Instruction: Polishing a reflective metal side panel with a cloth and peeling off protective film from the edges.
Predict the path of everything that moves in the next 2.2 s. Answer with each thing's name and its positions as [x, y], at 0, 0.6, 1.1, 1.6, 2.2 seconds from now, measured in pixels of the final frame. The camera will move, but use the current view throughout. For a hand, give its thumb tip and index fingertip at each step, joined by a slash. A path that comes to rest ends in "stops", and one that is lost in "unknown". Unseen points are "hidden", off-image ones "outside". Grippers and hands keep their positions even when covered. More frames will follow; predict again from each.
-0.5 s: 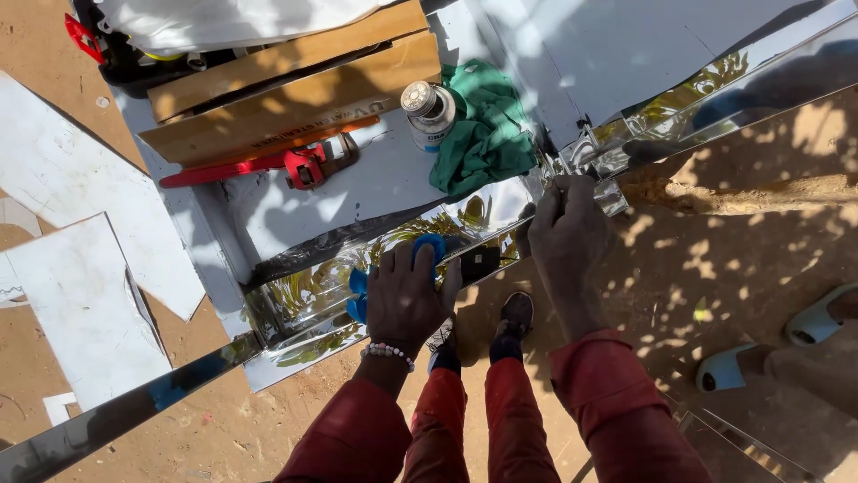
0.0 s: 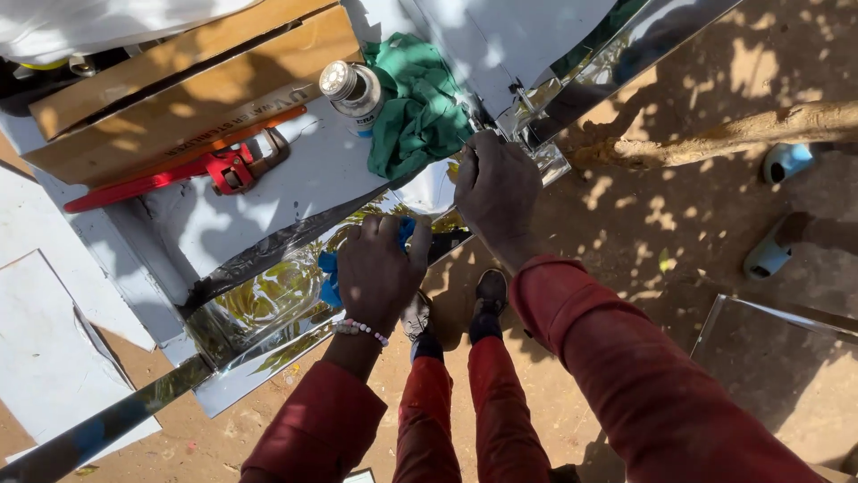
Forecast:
blue cloth: [362, 262] [305, 308] [386, 247] [297, 307] [295, 313]
left hand: [427, 226]/[398, 232] [355, 274]/[346, 277] [433, 225]/[426, 233] [334, 282]/[327, 294] [342, 285]/[329, 292]

